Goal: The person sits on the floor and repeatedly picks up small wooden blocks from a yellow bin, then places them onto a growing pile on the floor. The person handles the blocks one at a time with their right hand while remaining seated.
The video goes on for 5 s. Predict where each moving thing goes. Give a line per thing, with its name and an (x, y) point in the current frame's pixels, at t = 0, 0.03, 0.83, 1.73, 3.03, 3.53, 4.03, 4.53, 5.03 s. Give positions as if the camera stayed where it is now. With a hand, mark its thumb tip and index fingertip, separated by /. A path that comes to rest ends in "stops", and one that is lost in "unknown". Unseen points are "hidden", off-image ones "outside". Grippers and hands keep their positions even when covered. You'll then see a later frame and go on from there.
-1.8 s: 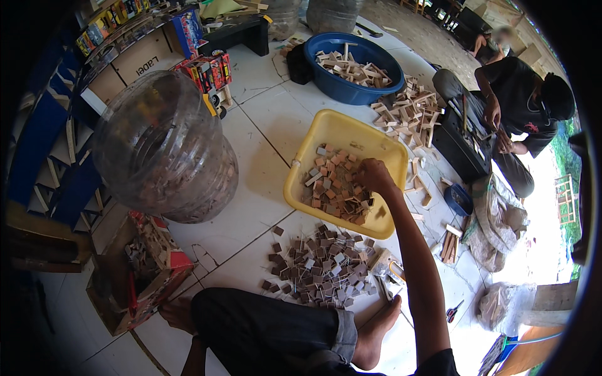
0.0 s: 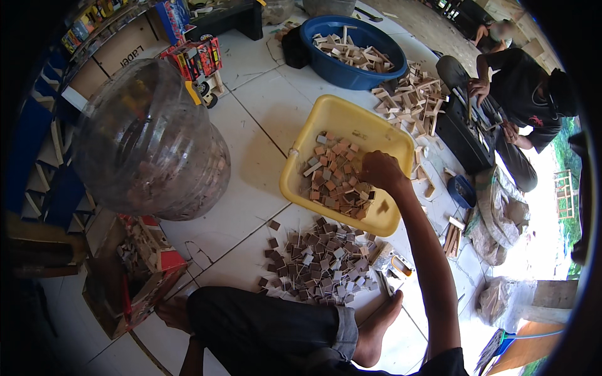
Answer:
right hand: (362, 175)/(367, 171) (361, 174)/(366, 170) (363, 150)/(374, 167) (374, 198)/(364, 181) (379, 162)/(383, 156) (362, 171)/(357, 169) (356, 186)/(357, 184) (355, 170)/(361, 174) (339, 175)/(351, 174)

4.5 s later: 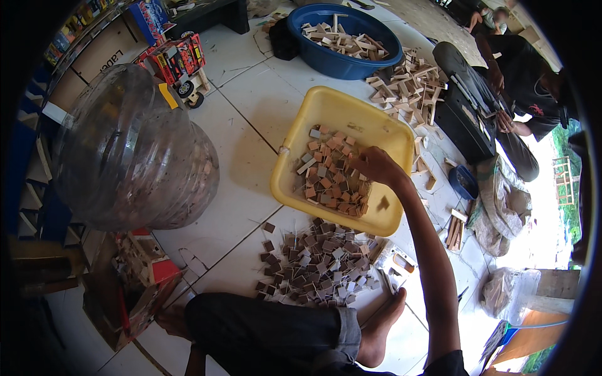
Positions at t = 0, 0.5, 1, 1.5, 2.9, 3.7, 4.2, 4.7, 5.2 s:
right hand: (352, 165)/(358, 168) (335, 170)/(348, 169) (364, 204)/(357, 197) (344, 176)/(344, 172) (324, 188)/(319, 179) (324, 188)/(319, 170) (315, 185)/(317, 173) (337, 244)/(331, 236) (313, 196)/(317, 194)

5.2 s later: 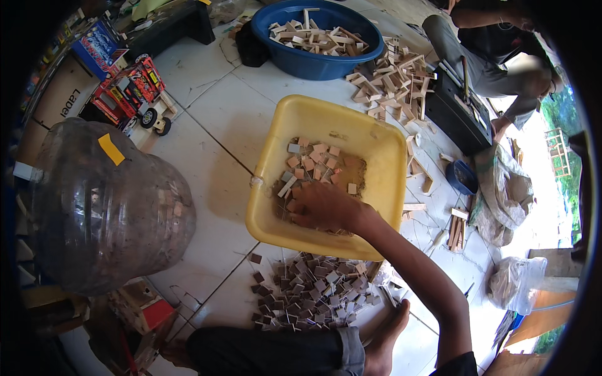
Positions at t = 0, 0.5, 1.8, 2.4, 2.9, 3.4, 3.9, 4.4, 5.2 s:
yellow plastic bin: (327, 177) (327, 177) (327, 177) (327, 177) (335, 138) stops
small square wooden block: hidden hidden hidden hidden hidden hidden (330, 235) (363, 232) hidden
left hand: (170, 338)/(162, 345) (169, 339)/(161, 344) (171, 335)/(163, 338) (172, 334)/(164, 339) (172, 328)/(161, 334) (169, 323)/(159, 330) (167, 318)/(157, 327) (166, 314)/(157, 325) (183, 333)/(169, 330)
right hand: (299, 218)/(304, 214) (333, 248)/(325, 237) (342, 167)/(336, 166) (342, 228)/(342, 204) (345, 214)/(346, 181) (327, 293)/(318, 269) (339, 263)/(329, 247) (375, 245)/(378, 219) (361, 322)/(356, 312)

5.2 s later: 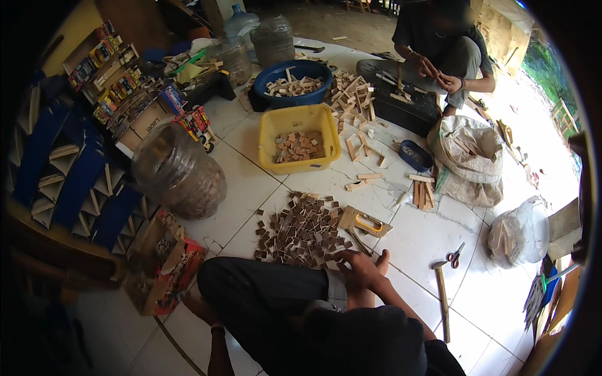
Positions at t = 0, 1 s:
yellow and silver staple gun: (365, 223) (380, 217)
left hand: (205, 293)/(194, 290) (227, 241)/(223, 242)
right hand: (340, 268)/(335, 258) (356, 218)/(365, 210)

